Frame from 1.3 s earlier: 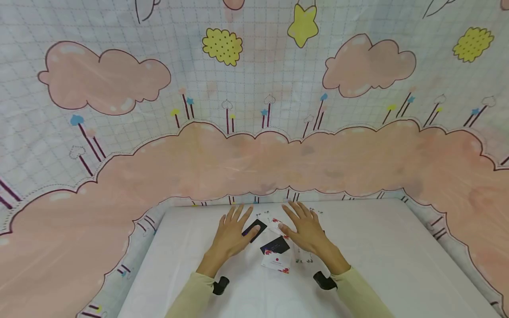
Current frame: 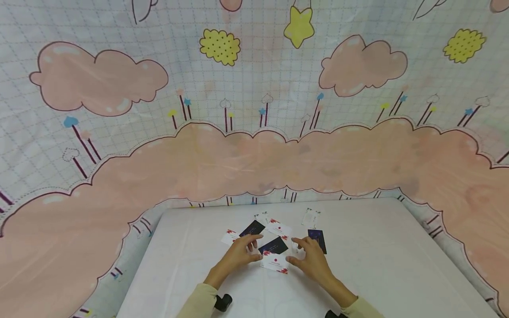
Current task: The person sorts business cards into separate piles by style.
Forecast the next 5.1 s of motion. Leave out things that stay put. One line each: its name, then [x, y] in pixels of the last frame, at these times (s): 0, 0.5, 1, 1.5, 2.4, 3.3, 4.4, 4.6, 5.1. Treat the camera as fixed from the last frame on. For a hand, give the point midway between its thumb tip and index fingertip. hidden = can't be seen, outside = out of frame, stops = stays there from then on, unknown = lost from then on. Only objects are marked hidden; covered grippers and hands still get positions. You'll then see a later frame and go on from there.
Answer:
white business card with red flowers: [274, 262] [275, 262] [275, 262] [275, 260] [275, 265] [272, 261] [247, 264] [244, 266] [242, 273]
left hand: [257, 246] [259, 255] [258, 257] [258, 256] [259, 260] [254, 260] [230, 266] [227, 268] [226, 274]
right hand: [283, 248] [283, 259] [281, 264] [281, 264] [282, 269] [279, 263] [254, 263] [251, 266] [250, 273]

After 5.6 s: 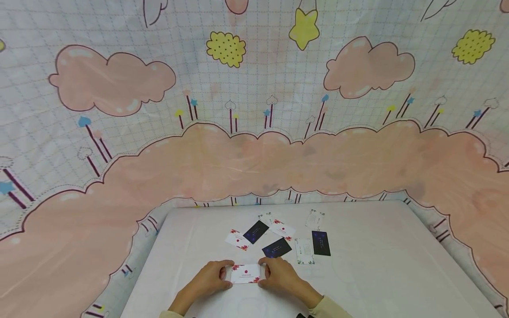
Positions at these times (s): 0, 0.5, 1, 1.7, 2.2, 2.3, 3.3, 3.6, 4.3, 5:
left hand: [229, 275] [228, 272] [225, 249] [236, 219] [253, 211] [255, 212] [266, 223] [266, 224] [266, 227] [268, 220]
right hand: [253, 274] [259, 272] [270, 252] [276, 229] [282, 223] [283, 223] [286, 228] [286, 229] [285, 234] [283, 228]

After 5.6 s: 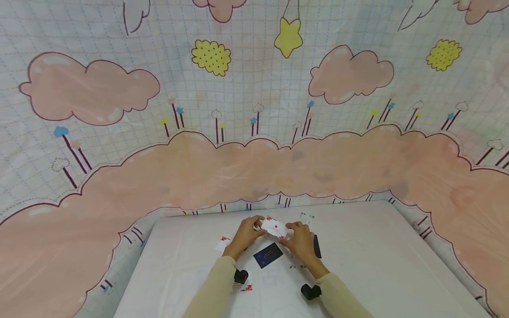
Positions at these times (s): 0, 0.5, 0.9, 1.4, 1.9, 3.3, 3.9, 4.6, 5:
white business card with red flowers: [274, 228] [271, 233] [267, 237] [261, 240] [254, 246] [239, 275] [238, 283] stops
left hand: [261, 226] [256, 230] [252, 235] [245, 240] [237, 247] [221, 277] [220, 286] stops
right hand: [277, 233] [275, 236] [272, 240] [267, 243] [261, 248] [246, 275] [245, 283] stops

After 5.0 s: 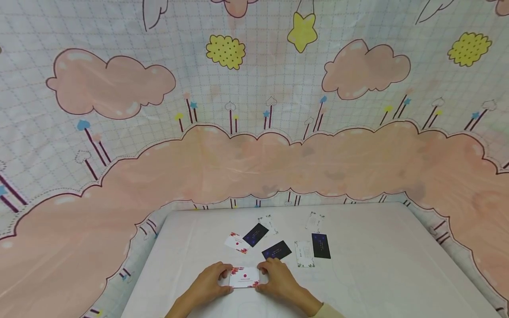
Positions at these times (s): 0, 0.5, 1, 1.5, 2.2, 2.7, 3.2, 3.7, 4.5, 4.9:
left hand: [228, 280] [230, 279] [228, 277] [221, 264] [219, 236] [224, 234] [225, 237] [226, 240] stops
right hand: [252, 279] [251, 278] [251, 277] [251, 261] [244, 240] [241, 239] [239, 241] [240, 243] [236, 243] [236, 242]

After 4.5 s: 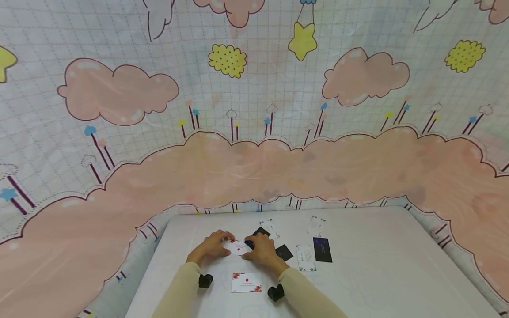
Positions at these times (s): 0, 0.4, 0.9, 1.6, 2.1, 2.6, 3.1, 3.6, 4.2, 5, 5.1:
white business card with red flowers: [238, 248] [237, 249] [236, 250] [236, 248] [236, 245] [236, 244] [235, 243] [236, 244] [240, 241] [245, 257] [244, 260]
left hand: [227, 247] [225, 247] [225, 251] [225, 248] [225, 246] [224, 244] [222, 243] [223, 244] [226, 242] [229, 257] [229, 260]
right hand: [238, 248] [238, 247] [237, 249] [237, 248] [239, 246] [239, 245] [239, 243] [240, 243] [246, 240] [252, 257] [252, 261]

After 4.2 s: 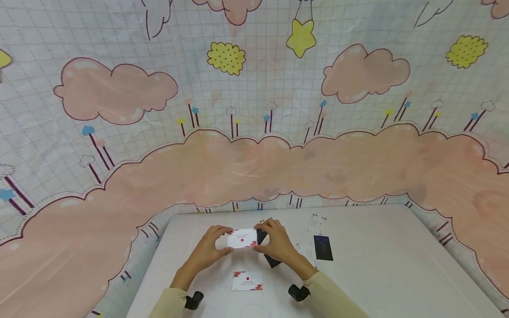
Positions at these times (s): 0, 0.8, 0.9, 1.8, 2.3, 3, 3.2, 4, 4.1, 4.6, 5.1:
white business card with red flowers: [242, 238] [245, 251] [244, 254] [245, 273] [245, 276] [245, 276] [245, 277] [248, 283] stops
left hand: [228, 240] [231, 255] [231, 258] [233, 275] [233, 281] [233, 281] [233, 280] [241, 261] [243, 259] [254, 249] [263, 250]
right hand: [248, 238] [254, 254] [254, 257] [255, 275] [254, 280] [255, 280] [254, 279] [267, 261] [269, 259] [278, 248] [282, 243]

